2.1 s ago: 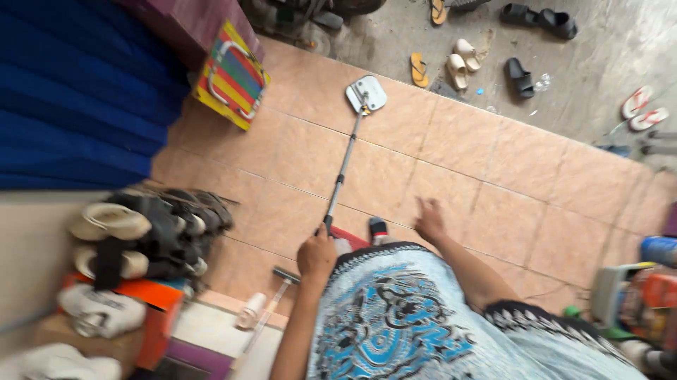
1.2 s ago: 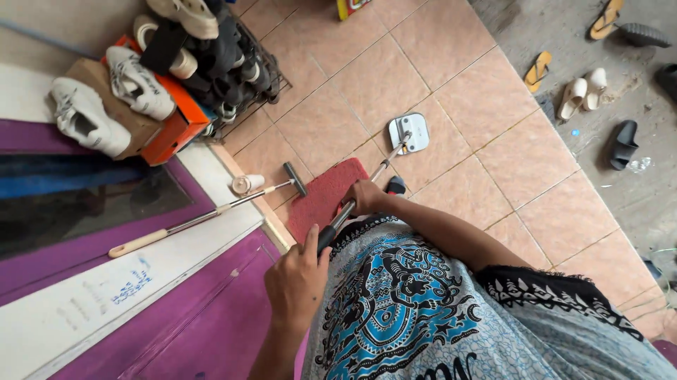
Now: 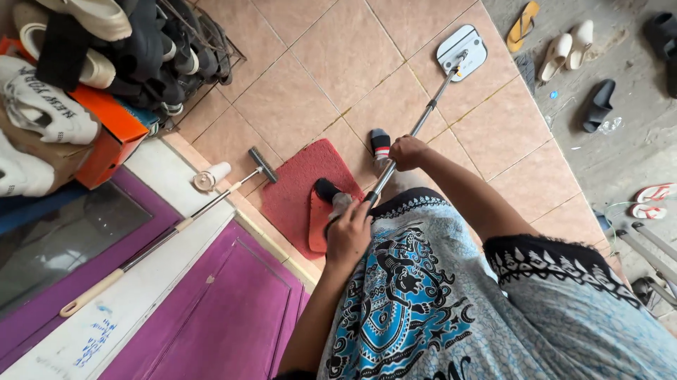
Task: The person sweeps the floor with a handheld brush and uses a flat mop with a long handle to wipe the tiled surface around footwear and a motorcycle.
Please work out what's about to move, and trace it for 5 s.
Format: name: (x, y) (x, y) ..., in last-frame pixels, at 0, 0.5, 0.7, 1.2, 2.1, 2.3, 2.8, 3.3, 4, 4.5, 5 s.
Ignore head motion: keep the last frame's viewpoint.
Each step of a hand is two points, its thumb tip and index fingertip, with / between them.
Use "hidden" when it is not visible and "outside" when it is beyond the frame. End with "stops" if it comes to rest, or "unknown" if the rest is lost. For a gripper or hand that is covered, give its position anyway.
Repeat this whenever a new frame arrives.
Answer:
flat mop with long metal handle: (427, 112) (399, 136) (367, 159) (365, 151) (435, 102) (413, 116) (404, 127) (426, 100) (443, 191) (491, 185) (554, 143)
left hand: (371, 217)/(366, 200) (331, 241)/(321, 230) (286, 286)/(271, 278) (300, 263)/(286, 254) (391, 215)/(385, 188) (376, 228)/(375, 209) (345, 232)/(340, 217) (367, 180)/(362, 176) (356, 305)/(339, 305) (418, 279)/(398, 282) (479, 218)/(459, 213)
right hand: (399, 163)/(400, 162) (370, 184)/(372, 182) (337, 213)/(341, 211) (342, 205)/(340, 202) (409, 157)/(411, 154) (390, 166)/(389, 160) (382, 169)/(385, 166) (424, 192)/(426, 175) (450, 226)/(449, 218) (478, 224)/(473, 218) (510, 228)/(505, 219)

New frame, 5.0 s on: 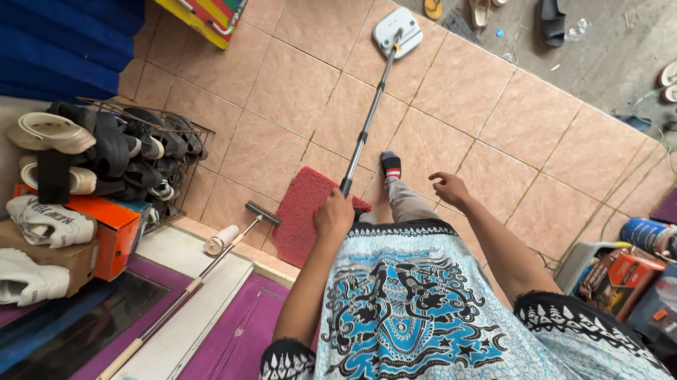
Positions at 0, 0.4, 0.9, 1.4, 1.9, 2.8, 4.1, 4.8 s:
flat mop with long metal handle: (377, 97) (360, 104) (311, 187) (320, 178) (363, 135) (342, 75) (272, 164) (328, 78)
left hand: (352, 195)/(337, 199) (336, 204)/(324, 207) (250, 311)/(237, 311) (285, 280)/(274, 283) (337, 227)/(322, 227) (284, 169)/(275, 165) (206, 262)/(206, 235) (270, 160)/(268, 145)
right hand: (435, 187)/(429, 180) (410, 194)/(406, 189) (300, 209)/(299, 219) (334, 192)/(333, 196) (366, 167)/(364, 174) (366, 126)/(365, 128) (218, 237)/(221, 233) (334, 189)/(339, 174)

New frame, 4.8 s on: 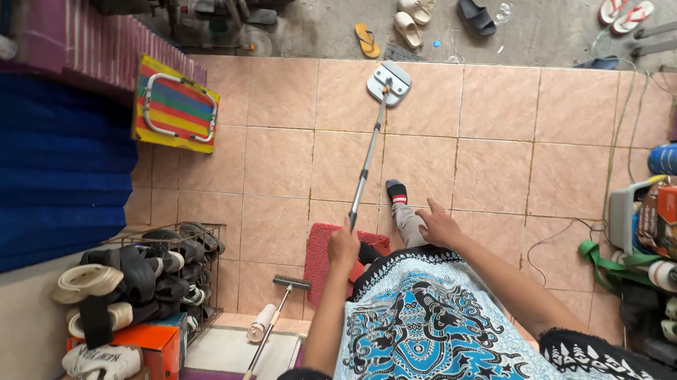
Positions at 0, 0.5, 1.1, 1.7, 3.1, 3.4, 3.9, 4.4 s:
flat mop with long metal handle: (374, 137) (353, 146) (337, 209) (391, 166) (375, 161) (362, 195) (350, 151) (366, 135)
left hand: (356, 229)/(347, 216) (336, 236)/(332, 214) (286, 306)/(286, 286) (333, 287)/(327, 269) (336, 228)/(345, 226) (288, 210)/(289, 208) (284, 209)/(286, 208) (297, 203)/(298, 202)
right hand: (420, 229)/(417, 213) (370, 192)/(368, 198) (309, 255)/(313, 229) (366, 221)/(366, 217) (350, 243)/(346, 247) (331, 296)/(341, 282) (321, 221)/(338, 205) (340, 211)/(343, 206)

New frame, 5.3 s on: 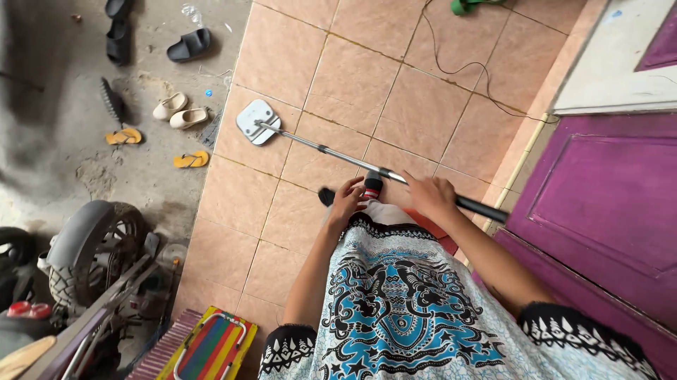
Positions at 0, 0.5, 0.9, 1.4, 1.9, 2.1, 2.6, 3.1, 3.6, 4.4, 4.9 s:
flat mop with long metal handle: (330, 151) (310, 163) (299, 180) (328, 159) (325, 143) (316, 130) (312, 120) (355, 85) (337, 80) (370, 74) (390, 51)
left hand: (361, 188)/(363, 179) (335, 161)/(323, 158) (326, 175)/(322, 175) (366, 173)/(362, 161) (360, 161)/(336, 156) (352, 147)/(346, 145) (365, 137)/(361, 139) (408, 124)/(402, 120) (384, 108)/(384, 108) (427, 105)/(422, 107) (376, 95)/(374, 102)
right hand: (411, 189)/(404, 172) (375, 179)/(359, 159) (422, 203)/(405, 175) (460, 230)/(442, 201) (447, 208)/(437, 184) (426, 193)/(421, 171) (435, 183)/(433, 158) (479, 181)/(481, 152) (450, 153)/(453, 130) (506, 147)/(503, 125) (506, 141)/(508, 123)

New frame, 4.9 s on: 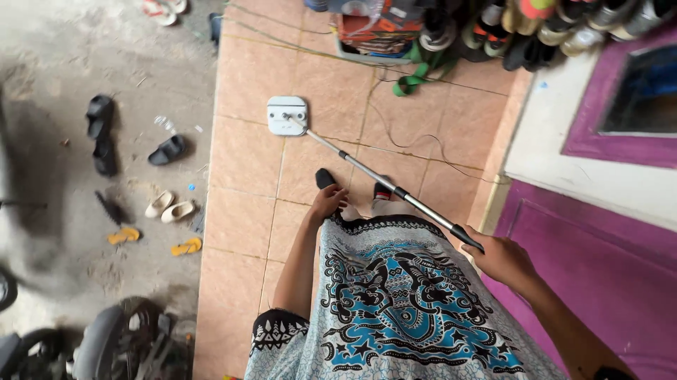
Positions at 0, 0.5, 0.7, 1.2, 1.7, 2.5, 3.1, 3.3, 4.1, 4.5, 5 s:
flat mop with long metal handle: (352, 161) (299, 123) (285, 124) (341, 160) (298, 127) outside outside outside outside outside outside
left hand: (347, 190)/(346, 194) (312, 205)/(314, 206) (311, 198)/(313, 198) (309, 186)/(309, 183) (340, 165)/(340, 162) (420, 50)/(403, 55) (601, 17)/(534, 19) (654, 5)/(579, 5) outside outside/(417, 4) (459, 2)/(439, 9)
right hand: (463, 248)/(465, 227) (395, 198)/(394, 177) (379, 195)/(378, 175) (476, 251)/(476, 227) (414, 199)/(407, 169) (433, 68)/(427, 58) outside outside/(487, 22) outside outside outside

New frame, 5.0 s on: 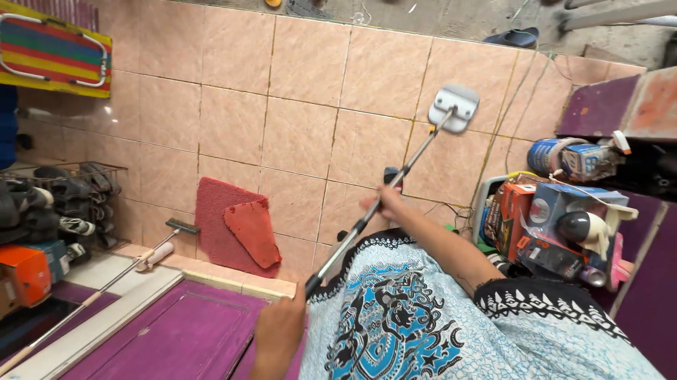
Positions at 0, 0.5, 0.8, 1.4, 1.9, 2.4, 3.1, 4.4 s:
flat mop with long metal handle: (401, 175) (437, 150) (441, 145) (422, 170) (472, 138) (419, 161) (359, 159) (216, 172)
left hand: (296, 306)/(298, 286) (358, 264)/(358, 258) (364, 263)/(363, 246) (327, 266)/(327, 244) (389, 237)/(387, 216) (317, 250)/(295, 245) (213, 246)/(216, 222) (107, 194)/(118, 173)
right hand: (376, 183)/(372, 190) (415, 164)/(412, 169) (425, 153)/(419, 162) (391, 176)/(386, 179) (445, 148)/(441, 151) (387, 168)/(382, 174) (344, 168)/(356, 172) (245, 196)/(259, 189)

